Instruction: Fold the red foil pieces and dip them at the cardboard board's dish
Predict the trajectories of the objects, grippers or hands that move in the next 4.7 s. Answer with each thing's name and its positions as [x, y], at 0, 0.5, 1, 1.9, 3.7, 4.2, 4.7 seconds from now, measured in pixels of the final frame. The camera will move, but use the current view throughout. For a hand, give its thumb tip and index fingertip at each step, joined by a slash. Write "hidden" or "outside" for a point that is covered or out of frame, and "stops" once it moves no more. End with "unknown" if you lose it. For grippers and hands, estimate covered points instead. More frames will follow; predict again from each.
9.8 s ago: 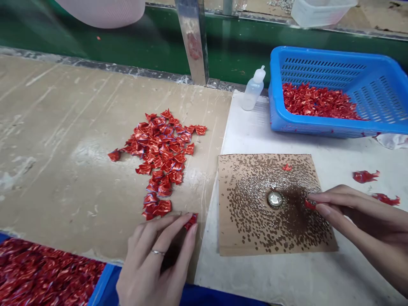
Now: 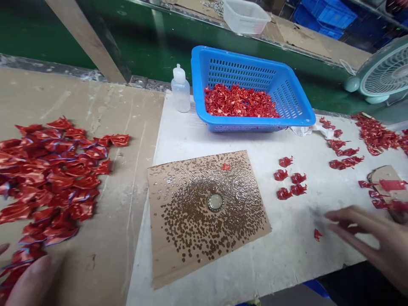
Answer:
red foil piece with blue-white stripe: hidden hidden [100, 254] [110, 239] [188, 244] [191, 245] [192, 246]
small red foil piece: [317, 235] [295, 231] [269, 228] [215, 207] [198, 254] [198, 244] [199, 246]
right hand: [326, 220]/[325, 220] [298, 232]/[292, 229] [266, 230]/[259, 225] [220, 205]/[212, 204] [208, 251]/[205, 254] [201, 243]/[192, 241] [205, 247]/[197, 247]

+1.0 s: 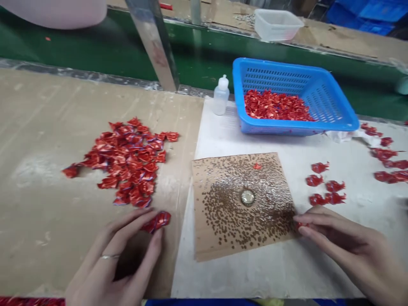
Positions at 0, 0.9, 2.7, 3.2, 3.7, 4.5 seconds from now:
red foil piece with blue-white stripe: [157, 221] [164, 211] [230, 222] [232, 223] [234, 224] [279, 245]
small red foil piece: [301, 224] [249, 197] [246, 227] [240, 223] [242, 223] [288, 246]
left hand: [155, 232]/[149, 215] [156, 220]/[161, 204] [225, 231]/[233, 211] [227, 232]/[221, 241] [230, 231]/[221, 246] [264, 250]/[271, 287]
right hand: [297, 227]/[290, 221] [253, 196]/[246, 194] [252, 227]/[252, 227] [243, 221]/[238, 218] [246, 226]/[243, 222] [293, 246]/[286, 243]

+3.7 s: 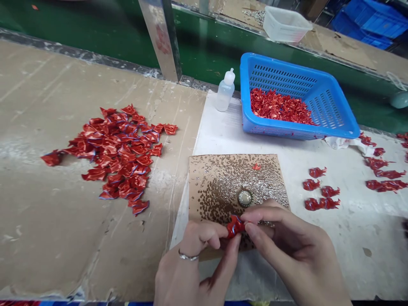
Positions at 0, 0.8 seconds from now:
red foil piece with blue-white stripe: [234, 226] [279, 250]
small red foil piece: [242, 226] [285, 250]
left hand: [228, 233]/[219, 249] [263, 254]/[268, 294]
right hand: [247, 229]/[244, 225] [294, 253]/[288, 249]

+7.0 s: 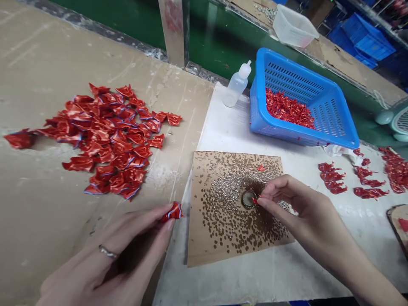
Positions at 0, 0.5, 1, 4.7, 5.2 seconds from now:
small red foil piece: [256, 201] [256, 198] [279, 213] hidden hidden
right hand: [258, 198]/[263, 200] [259, 195]/[276, 202] [283, 204]/[301, 213] [266, 199]/[265, 197] [259, 196]/[256, 197]

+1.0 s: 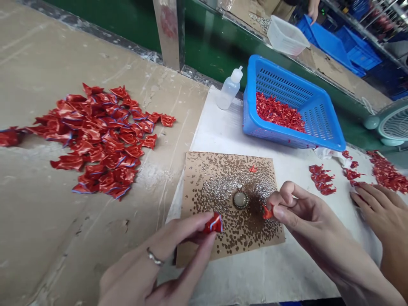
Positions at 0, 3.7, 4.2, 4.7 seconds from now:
small red foil piece: hidden [254, 199] [247, 201] [265, 229]
right hand: [271, 203]/[289, 213] [255, 199]/[255, 198] [249, 196]/[246, 197] [263, 221]/[268, 220]

